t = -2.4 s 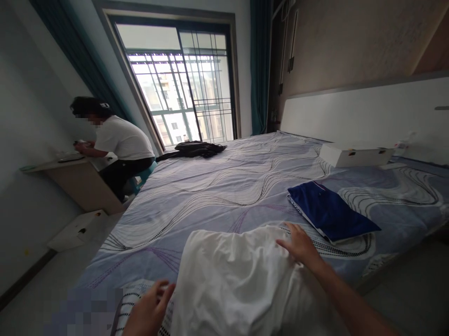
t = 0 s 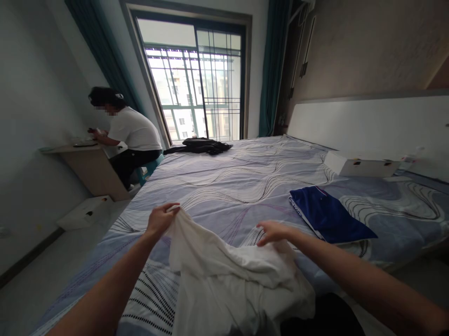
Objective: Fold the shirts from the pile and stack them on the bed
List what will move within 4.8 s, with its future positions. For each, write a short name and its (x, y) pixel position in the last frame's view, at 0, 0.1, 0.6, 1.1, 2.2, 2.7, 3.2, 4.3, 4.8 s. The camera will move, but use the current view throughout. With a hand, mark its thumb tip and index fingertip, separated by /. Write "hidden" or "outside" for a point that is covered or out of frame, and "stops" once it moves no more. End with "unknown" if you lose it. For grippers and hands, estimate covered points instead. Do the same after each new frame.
white T-shirt with dark print: (235, 285) (234, 281) (237, 272) (234, 276) (236, 257) (235, 265) (233, 258) (223, 230) (226, 247)
left hand: (181, 207)/(179, 204) (183, 203)/(180, 195) (181, 252)/(182, 255) (184, 285)/(186, 272) (173, 236)/(174, 241) (183, 243)/(163, 239) (175, 236)/(173, 238) (193, 200)/(189, 198) (187, 236)/(187, 235)
right hand: (261, 241)/(259, 231) (258, 247)/(258, 245) (275, 233)/(284, 229) (256, 224)/(267, 230) (292, 225)/(293, 228) (269, 225)/(274, 212) (259, 203)/(257, 203) (243, 188)/(244, 190) (219, 224)/(220, 221)

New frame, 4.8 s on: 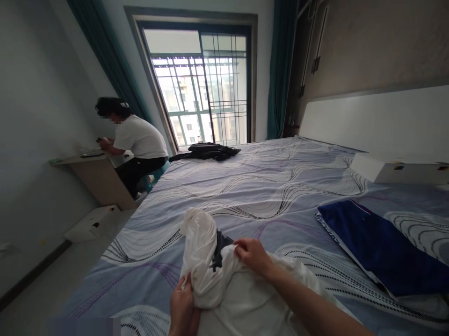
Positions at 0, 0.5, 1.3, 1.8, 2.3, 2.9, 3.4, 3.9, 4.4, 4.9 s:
white T-shirt with dark print: (242, 289) (200, 292) (242, 319) outside (260, 326) (253, 309) (254, 333) outside (253, 305) (251, 280)
left hand: (191, 271)/(191, 266) (152, 276)/(158, 270) (179, 295)/(181, 300) unknown
right hand: (232, 258)/(232, 250) outside/(171, 334) (280, 258)/(283, 261) outside (286, 217)/(284, 216) (290, 293)/(293, 270) outside outside/(318, 323) (250, 259)/(247, 241) (275, 220)/(271, 208)

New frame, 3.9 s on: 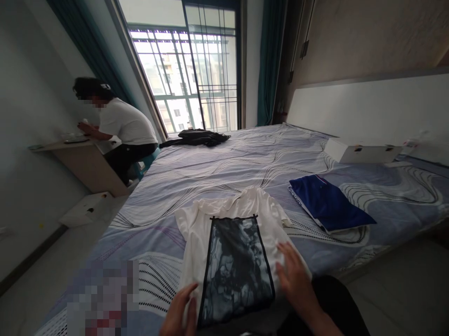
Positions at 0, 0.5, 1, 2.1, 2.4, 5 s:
white T-shirt with dark print: (235, 261) (234, 247) (234, 234) (225, 218) (224, 219) (223, 247)
right hand: (278, 263)/(275, 248) (233, 219)/(232, 208) (254, 192)/(252, 183) (243, 166)/(246, 167) (235, 165)/(241, 165) (279, 265)/(275, 250)

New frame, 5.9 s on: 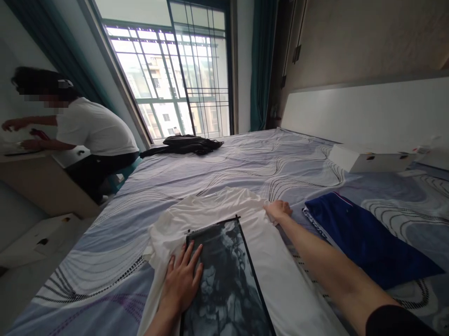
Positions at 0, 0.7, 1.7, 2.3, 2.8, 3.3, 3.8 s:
white T-shirt with dark print: (224, 271) (221, 274) (223, 282) (220, 287) (223, 285) (220, 288) (226, 298)
left hand: (199, 264)/(201, 246) (198, 264)/(201, 246) (199, 264)/(201, 247) (142, 244)/(132, 251) unknown
right hand: (264, 207)/(273, 204) (272, 203)/(277, 205) (234, 224)/(238, 211) (232, 247)/(235, 230) stops

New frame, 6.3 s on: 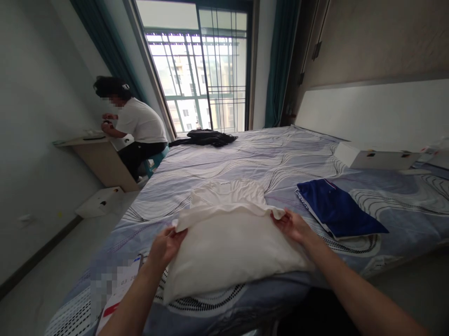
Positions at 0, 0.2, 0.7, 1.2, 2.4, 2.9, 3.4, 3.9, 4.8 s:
white T-shirt with dark print: (230, 243) (229, 236) (230, 238) (227, 219) (230, 216) (233, 242) (236, 255) (231, 245) (235, 256)
left hand: (178, 230)/(178, 226) (180, 232)/(177, 227) (183, 213)/(182, 218) (185, 185)/(182, 189) (187, 236)/(185, 238) (167, 265)/(169, 266) (198, 275)/(201, 262) (219, 218)/(218, 209) (205, 237)/(204, 224)
right hand: (283, 211)/(279, 213) (273, 215)/(275, 210) (272, 198)/(272, 202) (262, 175)/(264, 178) (277, 227)/(277, 229) (305, 236)/(299, 241) (265, 261)/(263, 241) (235, 216)/(236, 205) (257, 229)/(257, 216)

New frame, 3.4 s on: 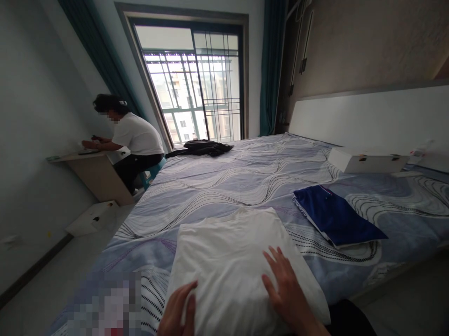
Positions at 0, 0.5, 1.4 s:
white T-shirt with dark print: (235, 271) (230, 259) (234, 272)
left hand: (195, 297)/(199, 281) (217, 231)/(216, 221) (202, 252)/(202, 238)
right hand: (266, 276)/(263, 254) (233, 228)/(235, 216) (256, 241)/(256, 226)

